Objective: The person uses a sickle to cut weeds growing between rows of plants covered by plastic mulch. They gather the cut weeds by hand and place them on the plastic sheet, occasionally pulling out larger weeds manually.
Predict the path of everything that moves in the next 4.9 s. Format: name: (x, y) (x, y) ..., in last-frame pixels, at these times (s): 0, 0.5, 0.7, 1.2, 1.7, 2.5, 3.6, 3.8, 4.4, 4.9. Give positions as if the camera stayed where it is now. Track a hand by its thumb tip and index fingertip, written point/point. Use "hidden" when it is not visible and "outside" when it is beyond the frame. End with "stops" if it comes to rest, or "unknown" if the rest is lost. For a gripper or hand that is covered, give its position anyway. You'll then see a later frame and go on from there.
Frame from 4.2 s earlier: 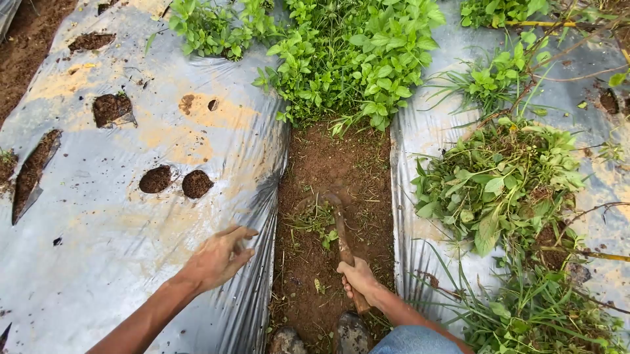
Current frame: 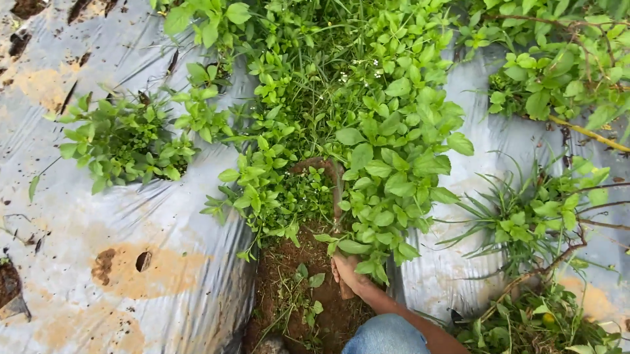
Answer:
rusty sickle with wooden handle: (338, 221) (345, 230) (344, 235) (361, 251) (363, 291) (373, 296) stops
pile of cut leafy weeds: (537, 325) (537, 325) (537, 325) (537, 325) (537, 325) outside outside outside outside outside
right hand: (342, 258)/(330, 265) (338, 258)/(343, 280) (337, 269)/(339, 287) (362, 301)/(371, 281) (365, 331)/(366, 323) outside outside outside outside outside/(389, 342)

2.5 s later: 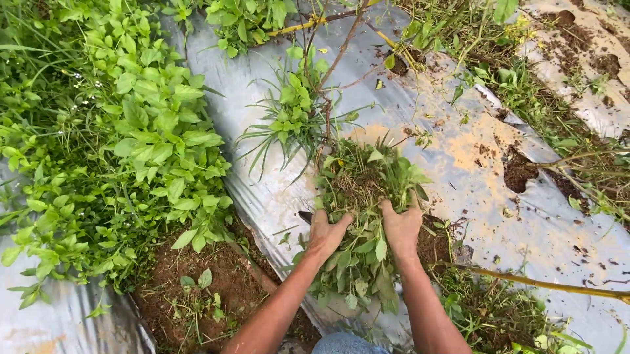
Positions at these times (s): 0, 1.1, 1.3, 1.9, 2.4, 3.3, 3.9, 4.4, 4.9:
rusty sickle with wooden handle: (249, 264) (249, 264) (249, 264) (249, 264) (249, 264) (247, 249) (374, 176) (347, 164) (356, 154)
pile of cut leafy weeds: (366, 216) (427, 197) (425, 199) stops
left hand: (351, 218)/(335, 217) (406, 211)/(404, 206) (399, 208)/(391, 191) (313, 238)/(312, 213) (210, 277)/(210, 255) (170, 319)/(172, 301) outside/(272, 345) outside unknown
right hand: (379, 206)/(407, 195) (440, 205)/(477, 219) (424, 206)/(470, 211) (378, 210)/(380, 187) (260, 289)/(259, 280) (268, 290)/(264, 273) (368, 203)/(368, 190) (337, 180)/(333, 178) (333, 166)/(343, 158)

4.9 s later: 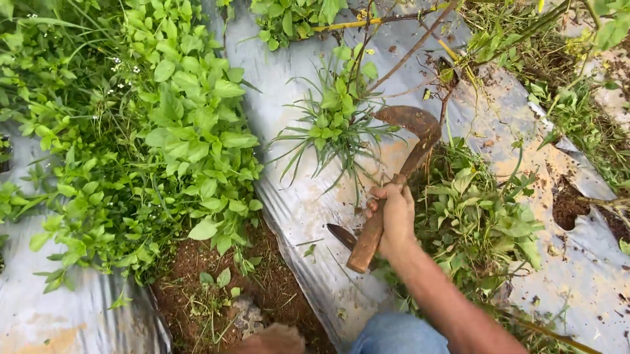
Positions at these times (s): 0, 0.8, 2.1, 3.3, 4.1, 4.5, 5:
rusty sickle with wooden handle: (399, 182) (388, 196) (349, 176) (355, 168) (358, 160) (383, 179) (356, 174)
clump of long-bladed grass: (331, 130) (325, 107) (312, 107) (313, 111) (313, 102) (313, 113) (318, 116)
right hand: (373, 193)/(385, 185) (366, 206)/(388, 203) (333, 190)/(356, 189) (338, 182)/(357, 178) (343, 181)/(346, 178) (363, 192)/(372, 191) (341, 185)/(345, 182)

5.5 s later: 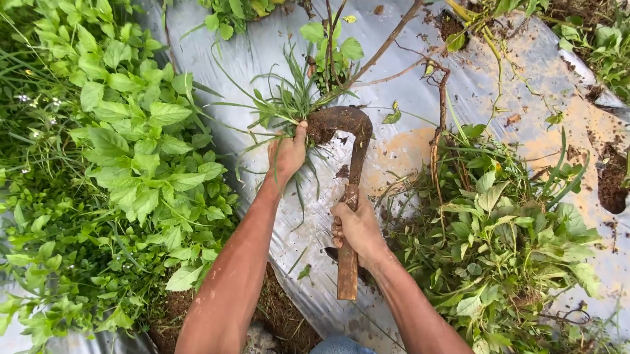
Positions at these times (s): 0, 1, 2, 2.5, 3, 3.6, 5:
rusty sickle with wooden handle: (352, 190) (354, 196) (378, 183) stops
clump of long-bladed grass: (290, 113) (292, 121) (311, 137) (289, 125) (295, 143) (289, 161) (303, 152)
left hand: (306, 124)/(298, 134) (307, 120)/(298, 144) (286, 159)/(283, 133) (316, 120)/(309, 107) (318, 119)/(313, 122) (295, 127)/(284, 119) (306, 121)/(292, 115)
right hand: (337, 207)/(340, 199) (339, 203)/(338, 197) (344, 195)/(355, 167) (339, 140)/(355, 124) (339, 135)/(359, 125) (332, 144)/(344, 140) (341, 67)/(342, 74)

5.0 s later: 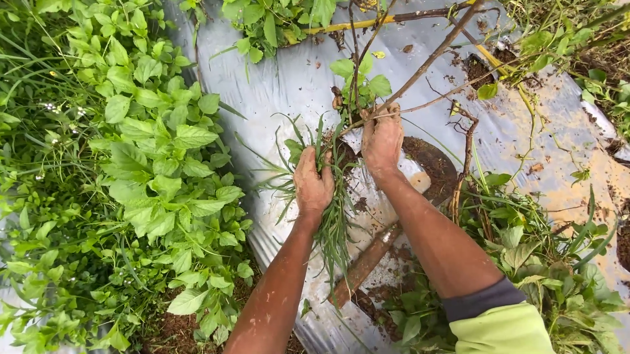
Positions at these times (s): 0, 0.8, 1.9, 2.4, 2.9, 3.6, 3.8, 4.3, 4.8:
small broadleaf weed: (360, 81) (347, 82) (343, 89) (390, 103) (403, 125) (374, 102) (375, 106) (370, 105) (366, 104)
right hand: (369, 109)/(369, 115) (359, 116)/(362, 81) (359, 114)/(360, 94) (382, 128)/(392, 127) (385, 130)/(379, 134) (375, 113)/(368, 107) (378, 129)/(372, 110) (367, 127)/(367, 117) (355, 113)/(355, 105)

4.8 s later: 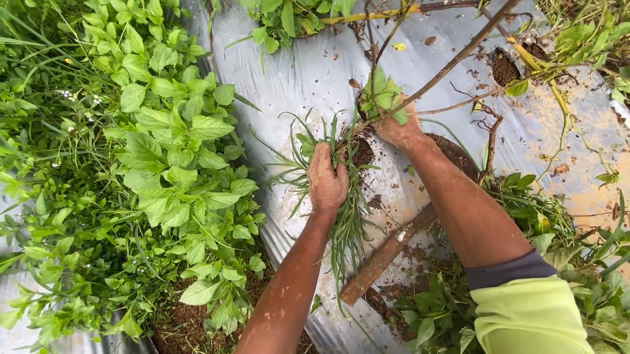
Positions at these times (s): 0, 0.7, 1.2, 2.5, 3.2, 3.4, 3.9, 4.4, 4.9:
rusty sickle with wooden handle: (417, 222) (417, 222) (417, 222) (417, 222) (417, 222) (417, 222) (417, 222) (417, 222) (413, 250)
clump of long-bladed grass: (337, 187) (338, 218) (479, 295) (435, 232) stops
small broadleaf weed: (383, 96) (372, 162) (601, 314) (530, 284) (530, 284) (530, 284) hidden hidden hidden
tiny weed sprig with soil: hidden hidden (359, 148) (355, 132) (369, 141) (366, 147) (455, 251) hidden hidden
left hand: (341, 159)/(327, 144) (342, 186)/(325, 173) (523, 305)/(518, 255) (358, 144)/(346, 134) (376, 150)/(368, 139) (360, 159)/(360, 147) (449, 275)/(445, 257) outside/(253, 343) outside
right hand: (372, 105)/(372, 97) (359, 203)/(373, 192) outside/(615, 325) (404, 230)/(404, 224) (403, 233)/(404, 224) (401, 232)/(403, 224) (394, 240)/(398, 234) (375, 238)/(398, 230) (379, 241)/(409, 224)

